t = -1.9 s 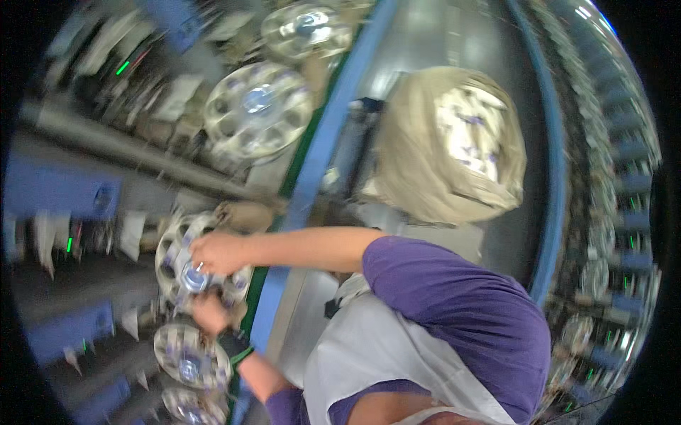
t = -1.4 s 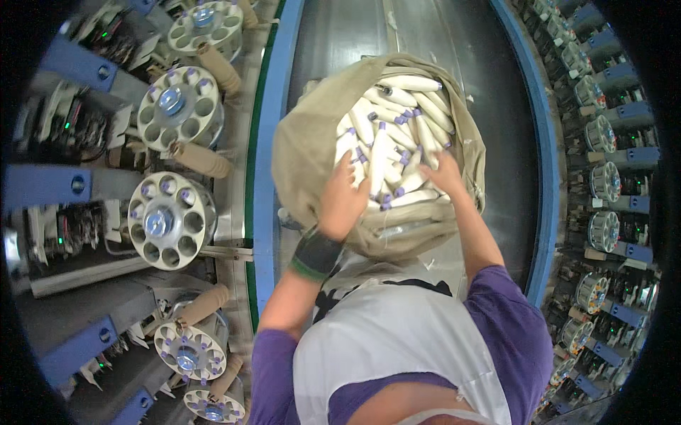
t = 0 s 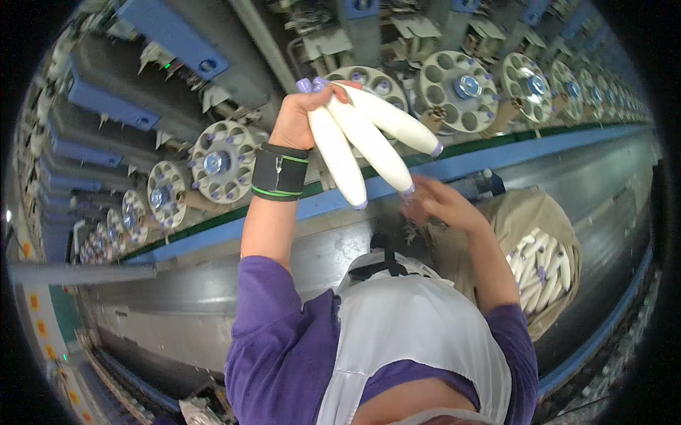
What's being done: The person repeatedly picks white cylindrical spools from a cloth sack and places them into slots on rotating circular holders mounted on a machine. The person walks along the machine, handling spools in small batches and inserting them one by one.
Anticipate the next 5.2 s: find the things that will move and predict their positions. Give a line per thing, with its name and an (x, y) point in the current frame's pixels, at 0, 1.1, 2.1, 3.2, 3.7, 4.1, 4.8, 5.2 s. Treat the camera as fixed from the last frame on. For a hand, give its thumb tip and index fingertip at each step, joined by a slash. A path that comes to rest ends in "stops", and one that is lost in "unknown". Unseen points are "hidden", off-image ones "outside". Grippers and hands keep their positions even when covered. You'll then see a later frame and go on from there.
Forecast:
bunch of three white spools: (364, 136) (448, 154) (315, 149) hidden hidden hidden hidden hidden
bunch of three white spools: hidden hidden hidden hidden hidden hidden (557, 248) (586, 184)
left hand: (328, 88)/(347, 99) (408, 105)/(420, 115) (264, 148)/(277, 141) (339, 136)/(314, 127) (439, 104)/(436, 97) (554, 232)/(563, 224) (557, 243)/(555, 239) (606, 178)/(608, 174)
right hand: (422, 192)/(408, 184) (557, 185)/(555, 167) (415, 137)/(408, 153) (329, 88)/(327, 91) (542, 203)/(545, 197) (560, 240)/(557, 241) (554, 270)/(556, 267) (585, 201)/(578, 204)

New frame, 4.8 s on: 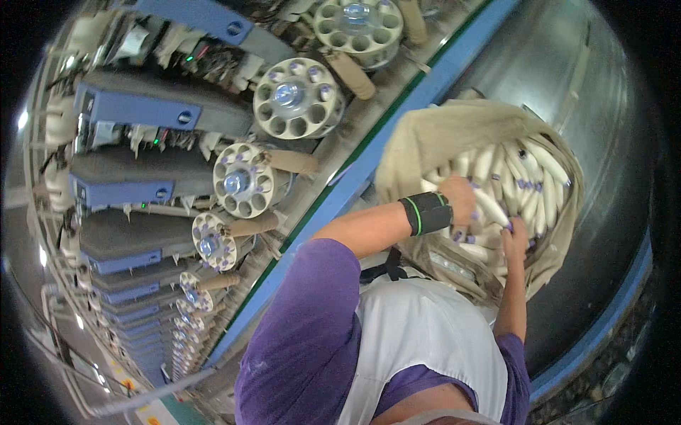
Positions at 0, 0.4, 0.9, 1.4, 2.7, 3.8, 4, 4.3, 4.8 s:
bunch of three white spools: (484, 207) (380, 152) (204, 158) (268, 99) (241, 161) hidden hidden hidden hidden
left hand: (459, 214)/(458, 208) (358, 139)/(380, 114) (164, 155)/(172, 151) (227, 101)/(234, 96) (204, 185)/(208, 177) (232, 146)/(222, 140) (390, 88)/(395, 79) (532, 147)/(526, 141) (512, 166)/(503, 160)
right hand: (504, 230)/(509, 222) (428, 155)/(432, 162) (296, 198)/(311, 207) (302, 123)/(297, 111) (305, 151)/(294, 144) (268, 176)/(266, 172) (453, 113)/(452, 106) (559, 189)/(562, 175) (558, 164)/(563, 142)

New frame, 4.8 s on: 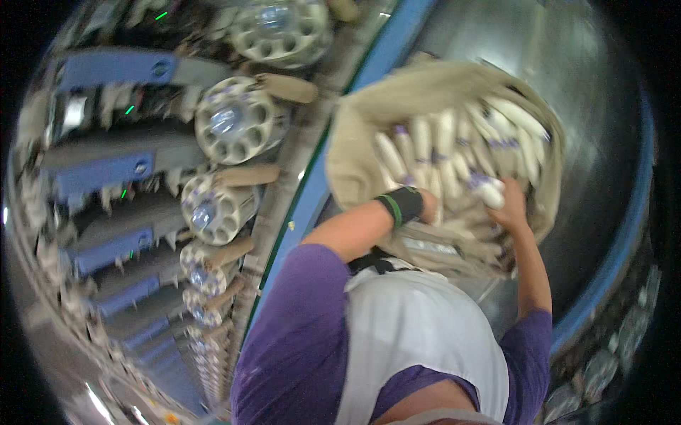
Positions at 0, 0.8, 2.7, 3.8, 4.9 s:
bunch of three white spools: hidden (279, 169) (233, 151) (221, 198) (198, 262)
left hand: (428, 225)/(420, 216) (229, 154)/(230, 151) (207, 181)/(211, 174) (194, 217)/(202, 211) (184, 275)/(189, 270)
right hand: (490, 208)/(500, 179) (291, 111)/(283, 123) (388, 35)/(392, 40) (294, 111)/(294, 116) (419, 17)/(415, 14)

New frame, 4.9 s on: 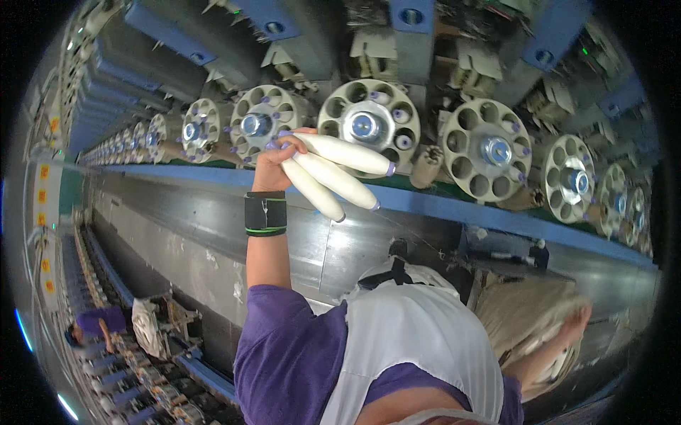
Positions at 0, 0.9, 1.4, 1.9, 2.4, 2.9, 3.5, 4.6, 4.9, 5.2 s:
beige cloth sack of spools: (532, 329) (532, 329) (532, 329) (532, 329) (522, 331) (531, 331) (566, 330) stops
bunch of three white spools: (333, 174) (380, 147) (360, 155) hidden hidden hidden hidden hidden hidden hidden
bunch of three white spools: hidden hidden hidden hidden hidden hidden hidden (564, 344) (581, 287) (572, 237)
left hand: (291, 148)/(301, 152) (382, 155)/(385, 149) (331, 51)/(354, 54) (364, 124)/(361, 106) (530, 387)/(527, 391) (583, 406)/(576, 410) (552, 291)/(544, 278) (580, 337)/(583, 326) (597, 280)/(600, 277) (581, 193)/(579, 199)
right hand: (570, 290)/(571, 285) (387, 208)/(379, 217) (330, 38)/(329, 44) (421, 154)/(422, 150) (497, 398)/(491, 412) (517, 397)/(514, 391) (540, 379)/(553, 372) (583, 341)/(588, 337) (581, 305)/(584, 284) (565, 275)/(555, 271)

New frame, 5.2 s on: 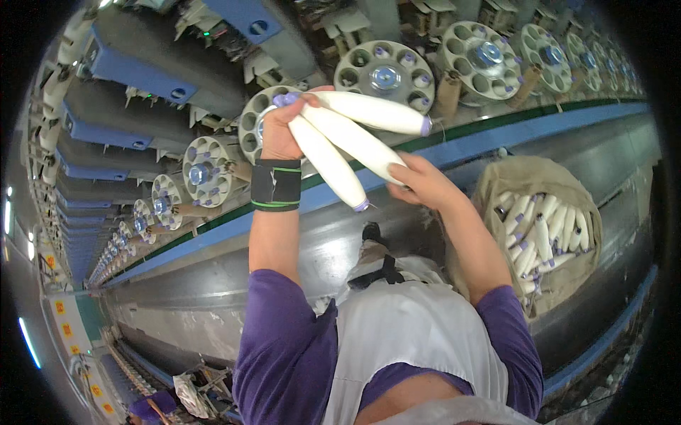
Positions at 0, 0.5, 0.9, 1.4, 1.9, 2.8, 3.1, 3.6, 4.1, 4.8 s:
bunch of three white spools: (351, 140) (311, 123) (307, 128) (283, 143) (245, 146) (259, 141) (241, 150) (258, 133) (285, 150) (287, 150)
left hand: (292, 103)/(308, 106) (256, 103)/(271, 102) (260, 114)/(273, 112) (241, 131)/(253, 129) (208, 137)/(218, 133) (225, 126)/(238, 124) (215, 141)/(227, 138) (216, 119)/(230, 115) (286, 156)/(292, 144) (273, 164)/(271, 155)
right hand: (400, 181)/(395, 184) (352, 188)/(352, 196) (369, 146)/(364, 145) (379, 123)/(369, 121) (456, 179)/(454, 167) (409, 137)/(403, 117) (444, 157)/(443, 157) (311, 144)/(292, 158) (287, 191)/(288, 199) (306, 158)/(305, 167)

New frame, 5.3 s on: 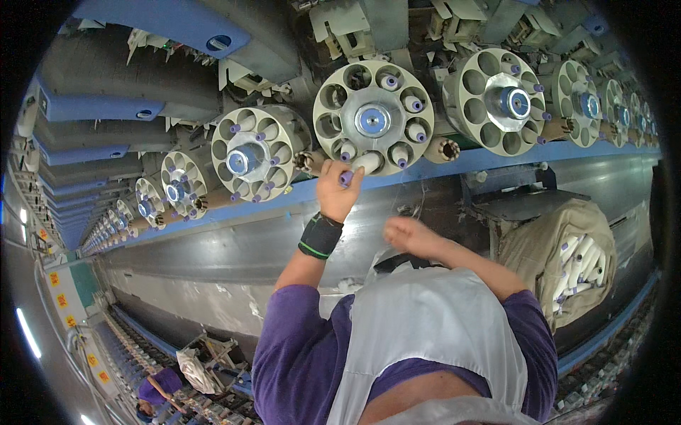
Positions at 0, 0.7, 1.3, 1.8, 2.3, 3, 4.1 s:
bunch of three white spools: hidden hidden (549, 248) (552, 249) (609, 236) (621, 121) (614, 149)
left hand: (360, 170)/(349, 167) (357, 94)/(359, 91) (551, 262)/(544, 240) (550, 256)/(546, 239) (626, 238)/(630, 226) (622, 79)/(621, 78) (613, 124)/(610, 111)
right hand: (385, 225)/(390, 234) (391, 123)/(391, 120) (583, 258)/(582, 259) (582, 274)/(576, 267) (613, 238)/(610, 223) (594, 213)/(585, 216) (617, 206)/(614, 185)

